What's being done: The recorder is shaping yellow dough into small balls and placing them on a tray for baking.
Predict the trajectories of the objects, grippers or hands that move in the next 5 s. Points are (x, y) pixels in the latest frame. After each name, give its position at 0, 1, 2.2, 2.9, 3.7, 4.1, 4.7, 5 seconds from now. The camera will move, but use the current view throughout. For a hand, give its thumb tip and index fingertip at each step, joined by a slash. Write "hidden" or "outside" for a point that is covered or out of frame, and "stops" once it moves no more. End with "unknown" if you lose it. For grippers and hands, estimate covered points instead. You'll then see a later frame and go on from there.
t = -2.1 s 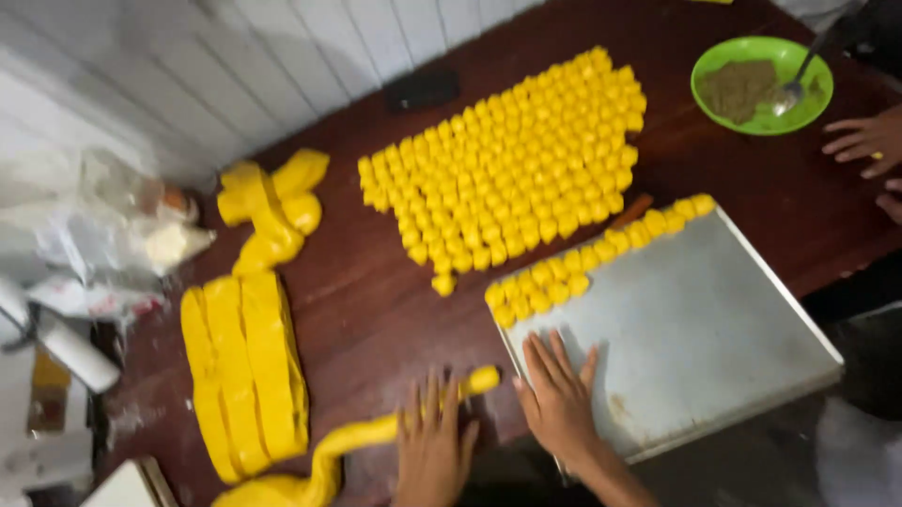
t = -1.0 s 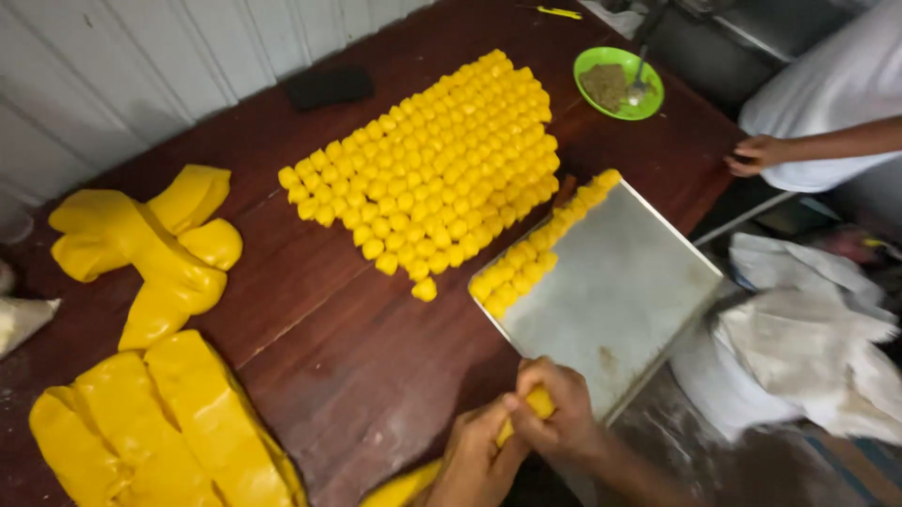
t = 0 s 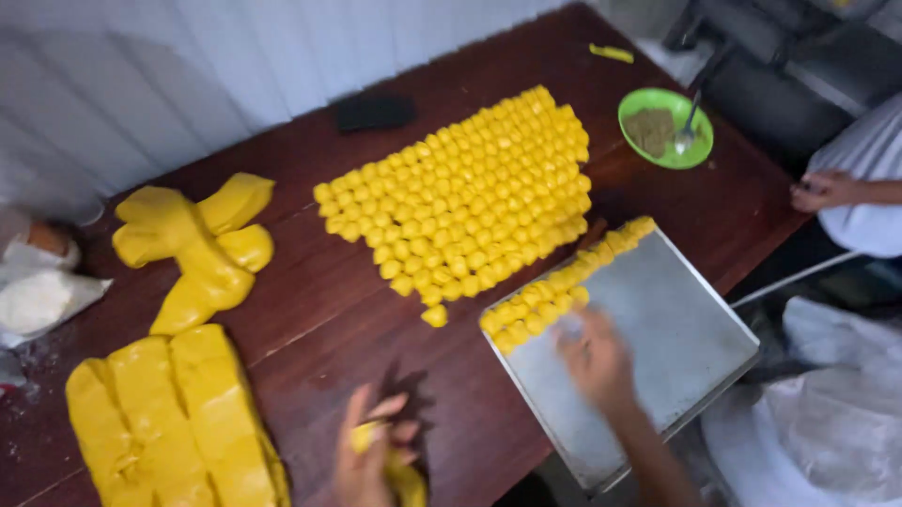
long yellow dough rope: (392, 465) (476, 496) outside (450, 471) (412, 439) outside (455, 501) (347, 460)
small yellow dough ball: hidden (551, 391) (593, 295) stops
small yellow dough ball: hidden hidden hidden (544, 394) (607, 285) stops
small yellow dough ball: hidden hidden hidden hidden hidden (441, 452) (506, 404) (622, 288)
left hand: (384, 431)/(368, 392) (476, 487)/(482, 470) (394, 445)/(387, 390) (466, 465)/(465, 454) (427, 434)/(423, 411) (408, 492)/(416, 425) (454, 486)/(447, 469) (368, 448)/(368, 463)
right hand: (553, 349)/(566, 333) (536, 390)/(547, 386) (410, 465)/(408, 445) (531, 399)/(539, 391) (598, 300)/(609, 282) (420, 476)/(416, 439) (494, 397)/(505, 394) (633, 296)/(631, 282)

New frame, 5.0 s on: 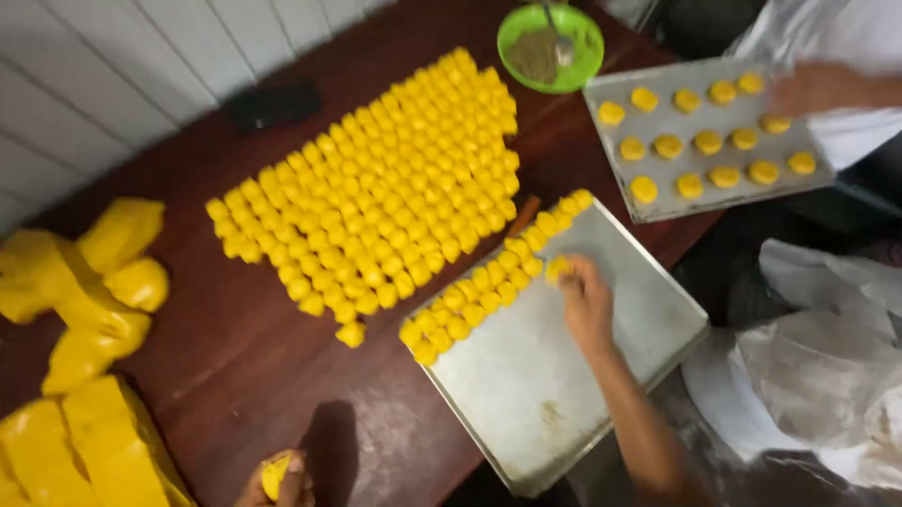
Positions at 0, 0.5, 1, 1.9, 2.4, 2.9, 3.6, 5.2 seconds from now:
long yellow dough rope: (276, 476) (288, 486) outside (266, 503) outside outside outside (284, 473)
small yellow dough ball: hidden hidden (306, 482) (541, 327) (564, 245) (562, 251) (568, 241) (568, 241)
small yellow dough ball: hidden hidden hidden hidden hidden hidden outside (567, 238)
left hand: (298, 461)/(301, 475) (291, 469)/(290, 446) outside/(289, 491) (282, 488)/outside unknown
right hand: (564, 281)/(562, 265) (547, 271)/(555, 249) outside/(253, 497) (554, 328)/(545, 319) (560, 247)/(567, 237) (551, 236)/(553, 227) outside (564, 246)/(577, 226)

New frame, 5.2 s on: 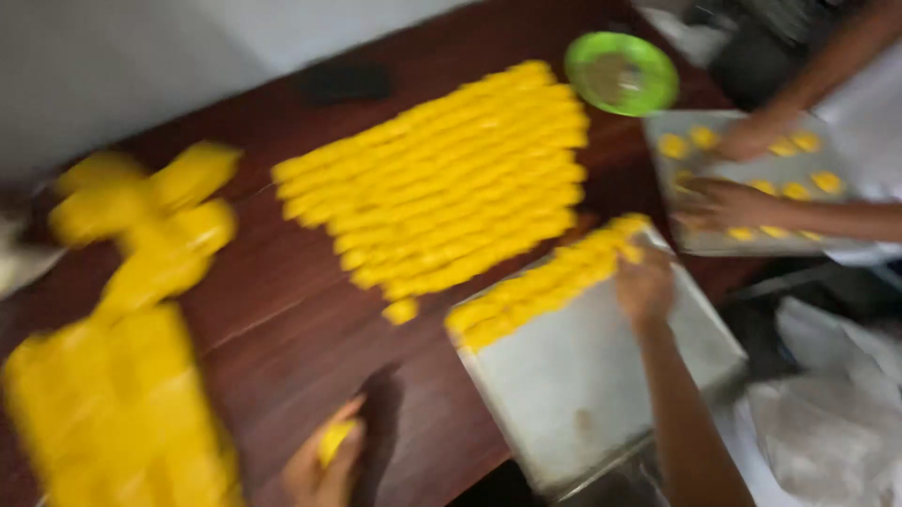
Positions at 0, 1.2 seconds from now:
long yellow dough rope: (334, 442) (312, 421)
left hand: (351, 440)/(347, 409) (335, 428)/(339, 420)
right hand: (618, 263)/(633, 246) (538, 366)/(542, 362)

